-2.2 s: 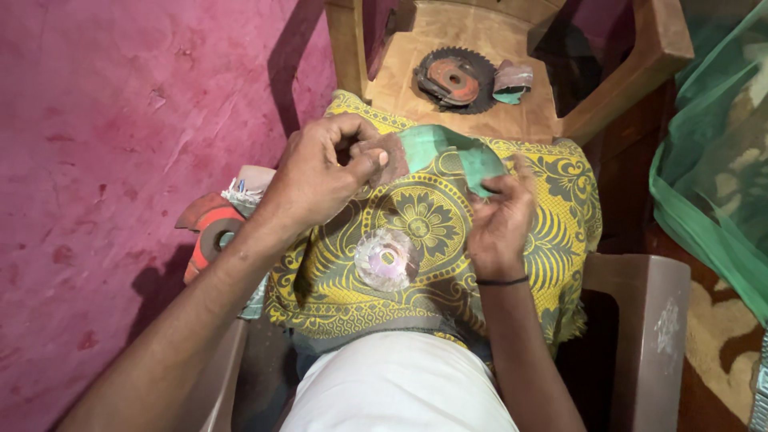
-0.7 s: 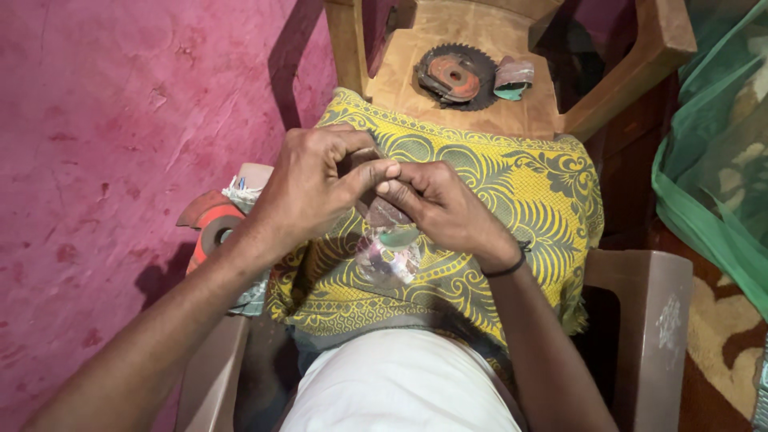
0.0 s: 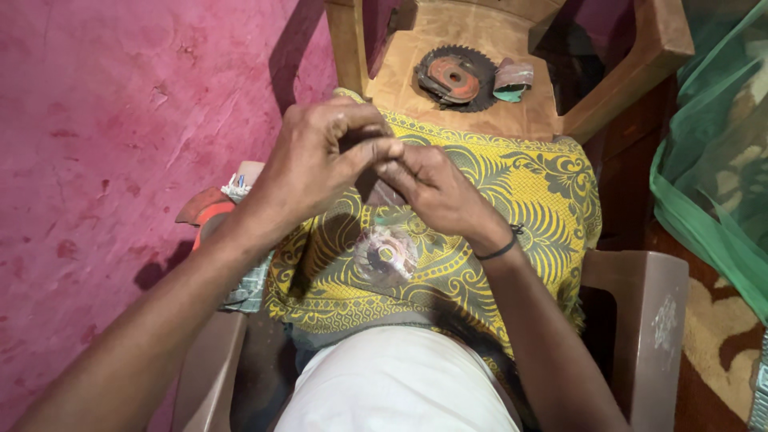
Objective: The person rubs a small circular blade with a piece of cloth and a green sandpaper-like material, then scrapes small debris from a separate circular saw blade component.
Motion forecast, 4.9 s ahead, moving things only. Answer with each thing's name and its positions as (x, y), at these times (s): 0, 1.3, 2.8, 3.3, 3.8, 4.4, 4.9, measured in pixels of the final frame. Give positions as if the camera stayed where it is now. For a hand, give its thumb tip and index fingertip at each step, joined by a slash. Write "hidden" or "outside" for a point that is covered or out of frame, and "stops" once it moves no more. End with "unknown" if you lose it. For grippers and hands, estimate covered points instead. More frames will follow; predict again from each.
brown sandpaper piece with green backing: (383, 190) (422, 152) (420, 205) (421, 189) (421, 226) (441, 230) (442, 229)
left hand: (392, 141)/(382, 130) (428, 104)/(416, 120) (420, 165)/(403, 161) (407, 176)/(397, 172) (420, 226)/(401, 218) (428, 224)/(426, 212) (427, 224)/(425, 213)
right hand: (379, 165)/(374, 172) (421, 134)/(440, 146) (424, 178)/(432, 198) (432, 167)/(431, 171) (431, 209)/(438, 218) (462, 194)/(441, 214) (456, 168)/(427, 174)

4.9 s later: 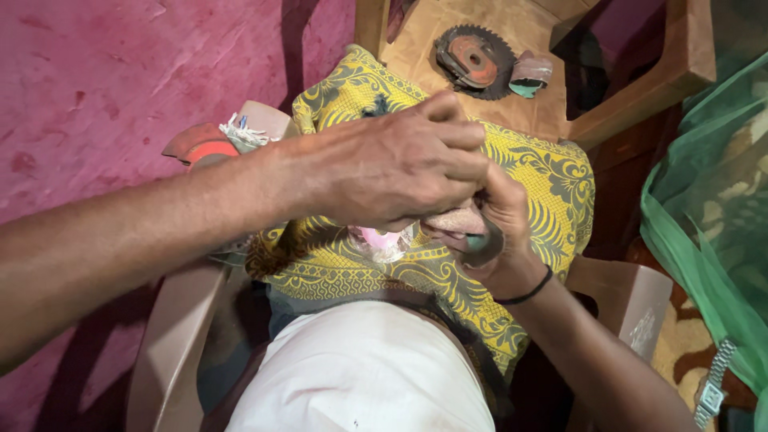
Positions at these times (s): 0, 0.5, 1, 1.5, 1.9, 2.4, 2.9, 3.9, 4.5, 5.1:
brown sandpaper piece with green backing: (456, 221) (453, 202) (436, 219) (440, 236) (447, 220) (429, 216) (435, 232) (413, 222) (428, 216) (408, 220)
left hand: (445, 213)/(444, 201) (428, 198)/(419, 184) (426, 225)/(423, 217) (406, 212)/(404, 203) (421, 195)/(403, 187) (404, 228)/(387, 203) (391, 227)/(401, 211) (361, 227)/(361, 212) (395, 221)/(384, 208) (368, 208)/(371, 196)
right hand: (478, 160)/(447, 162) (461, 189)/(457, 198) (439, 208)/(447, 217) (438, 211)/(436, 232) (450, 189)/(451, 211) (427, 218)/(432, 227) (434, 220)/(450, 242) (408, 246)/(420, 241) (433, 224)/(431, 235) (411, 238)/(432, 229)

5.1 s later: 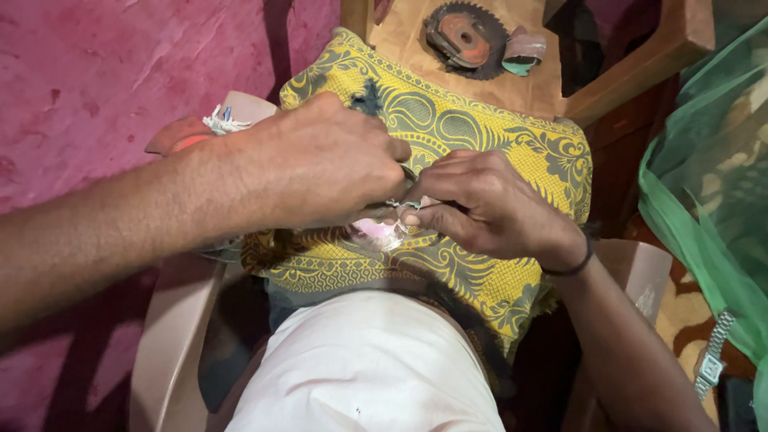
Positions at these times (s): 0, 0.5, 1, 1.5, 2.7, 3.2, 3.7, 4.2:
brown sandpaper piece with green backing: (402, 204) (412, 216) (325, 177) (340, 168) (325, 131) (328, 133) (342, 153) (341, 147)
curled green and brown sandpaper scrap: hidden hidden (539, 148) (421, 127) stops
left hand: (360, 194)/(363, 181) (374, 220)/(361, 205) (326, 173)/(322, 165) (334, 177)/(347, 161) (304, 137)/(318, 120) (299, 132)/(320, 123) (319, 155)/(341, 138) (318, 150)/(336, 134)
right hand: (405, 223)/(427, 213) (425, 232)/(428, 243) (510, 95)/(503, 118) (450, 107)/(436, 87) (348, 143)/(354, 127) (356, 156)/(365, 125) (386, 133)/(381, 145) (369, 172)/(381, 144)

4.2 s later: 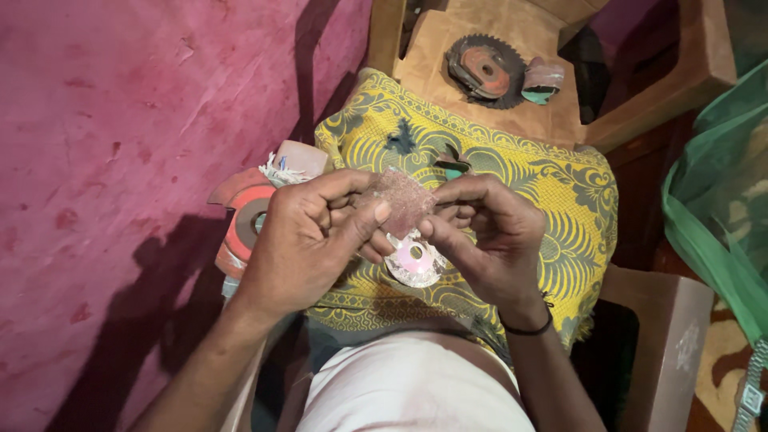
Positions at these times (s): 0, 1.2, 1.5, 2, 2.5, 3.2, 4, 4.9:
brown sandpaper piece with green backing: (401, 202) (400, 236) (401, 226) (397, 219) (400, 201) (396, 187) (350, 179) (345, 187)
left hand: (382, 208)/(394, 188) (400, 247)/(412, 232) (390, 233)/(404, 217) (391, 239)/(408, 190) (376, 195)/(375, 177) (331, 263)/(288, 184) (334, 248)/(291, 199) (323, 240)/(291, 197)
right hand: (427, 225)/(438, 198) (429, 233)/(420, 242) (425, 224)/(419, 229) (422, 222)/(425, 191) (397, 202)/(393, 193) (398, 199)/(403, 186) (331, 188)/(330, 148) (324, 187)/(325, 191)

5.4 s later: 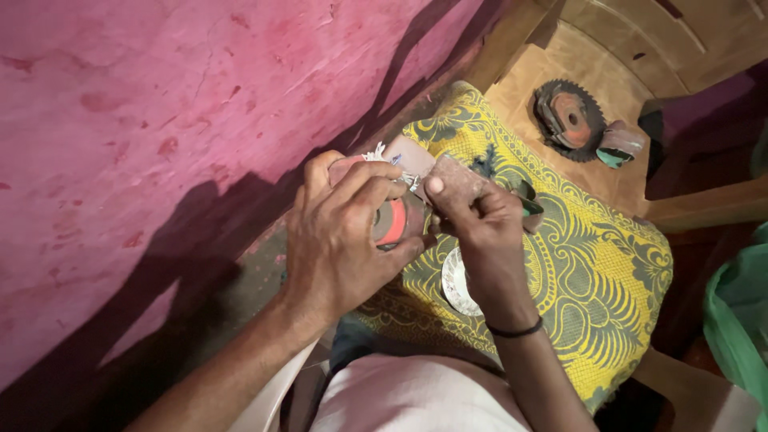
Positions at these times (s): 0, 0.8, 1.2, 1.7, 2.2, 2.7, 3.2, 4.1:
brown sandpaper piece with green backing: (455, 181) (451, 174) (451, 178) (451, 188) (451, 189) (454, 187) (452, 187) (445, 163)
left hand: (411, 240)/(398, 196) (409, 241)/(403, 196) (408, 241)/(401, 191) (408, 241)/(403, 192) (407, 240)/(405, 190) (406, 235)/(408, 188) (404, 231)/(410, 184) (410, 247)/(405, 206)
right hand: (437, 183)/(433, 195) (429, 182)/(428, 191) (428, 175)/(431, 193) (430, 175)/(431, 187) (421, 179)/(432, 184) (427, 171)/(432, 184) (425, 163)/(425, 165) (416, 176)/(417, 185)

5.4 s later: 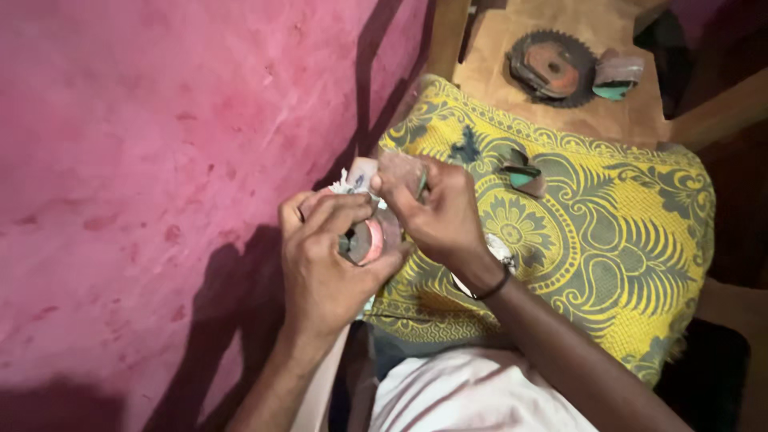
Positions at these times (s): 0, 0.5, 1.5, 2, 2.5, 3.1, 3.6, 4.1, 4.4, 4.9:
brown sandpaper piece with green backing: (402, 172) (404, 169) (409, 182) (417, 197) (414, 182) (406, 180) (410, 191) (416, 190) (407, 186) (450, 147)
left hand: (399, 258)/(375, 217) (406, 254)/(377, 214) (397, 249)/(375, 210) (398, 244)/(378, 206) (394, 237)/(375, 195) (390, 245)/(371, 210) (394, 239)/(369, 204) (388, 240)/(370, 199) (388, 249)/(370, 211) (401, 240)/(363, 204)
right hand: (385, 188)/(398, 200) (386, 186)/(401, 199) (394, 186)/(400, 189) (390, 183)/(394, 187) (389, 176)/(385, 178) (389, 182)/(393, 187) (390, 191)/(391, 186) (383, 176)/(385, 168) (385, 187)/(388, 182) (429, 147)/(422, 159)

